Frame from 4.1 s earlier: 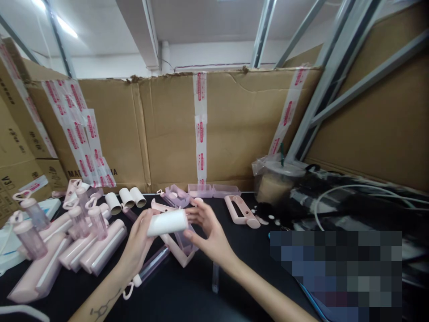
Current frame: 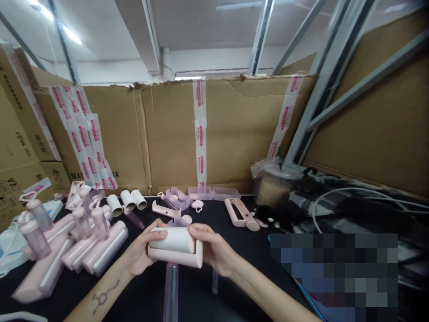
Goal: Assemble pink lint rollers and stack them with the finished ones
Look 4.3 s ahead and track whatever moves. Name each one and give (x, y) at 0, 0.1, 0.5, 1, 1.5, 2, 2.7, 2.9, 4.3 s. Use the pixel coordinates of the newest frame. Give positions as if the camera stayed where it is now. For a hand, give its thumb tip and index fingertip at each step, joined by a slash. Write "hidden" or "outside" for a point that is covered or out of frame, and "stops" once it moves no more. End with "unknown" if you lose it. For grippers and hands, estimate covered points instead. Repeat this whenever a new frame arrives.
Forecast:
white lint paper roll: (173, 239) (172, 239) (168, 229) (167, 203) (156, 201) (163, 202) (191, 240) (190, 240) hidden
pink roller frame with clear handle and heart loop: (173, 257) (172, 257) (169, 246) (164, 216) (156, 213) (159, 215) (179, 242) (179, 242) hidden
translucent purple roller cover: (185, 238) (185, 238) (185, 238) (185, 238) (203, 206) (206, 219) (212, 240) (211, 239) hidden
left hand: (165, 232)/(161, 230) (165, 233)/(160, 230) (165, 228)/(160, 221) (169, 228)/(167, 224) (163, 219)/(159, 224) (166, 222)/(160, 222) (174, 247)/(177, 237) (173, 247)/(176, 238) unknown
right hand: (188, 228)/(195, 241) (188, 229)/(198, 244) (189, 228)/(190, 219) (193, 222)/(190, 211) (214, 211)/(215, 195) unknown

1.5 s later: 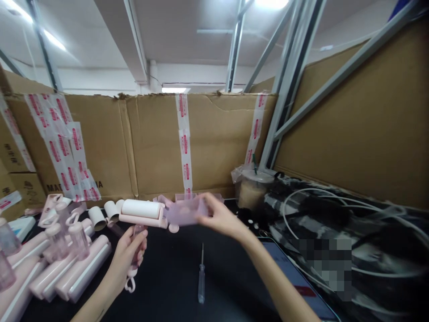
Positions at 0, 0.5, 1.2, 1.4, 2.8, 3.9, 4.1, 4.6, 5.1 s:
white lint paper roll: (142, 209) (149, 210) (178, 247) (177, 248) hidden (115, 263) stops
pink roller frame with clear handle and heart loop: (141, 223) (145, 224) (166, 251) (165, 251) hidden (111, 250) stops
translucent purple roller cover: (186, 212) (189, 225) (195, 245) (194, 244) hidden hidden hidden hidden hidden
clear purple handle with heart loop: (156, 208) (156, 208) (156, 208) (156, 208) (156, 208) (155, 207) (152, 205) (145, 219) (147, 233)
pink U-shaped roller frame: (151, 223) (151, 223) (151, 223) (151, 223) (151, 223) (151, 223) (151, 223) (151, 223) (160, 225)
left hand: (149, 229)/(145, 233) (151, 231)/(146, 232) (160, 256)/(163, 246) (160, 257)/(162, 247) unknown

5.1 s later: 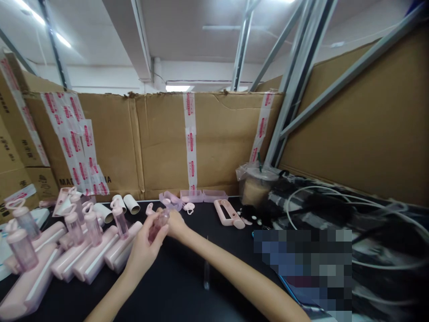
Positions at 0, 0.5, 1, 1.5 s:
clear purple handle with heart loop: (159, 223) (173, 229) (172, 234) (170, 236)
left hand: (166, 224)/(165, 213) (174, 233)/(177, 228) (173, 237)/(173, 230) (174, 240)/(174, 237)

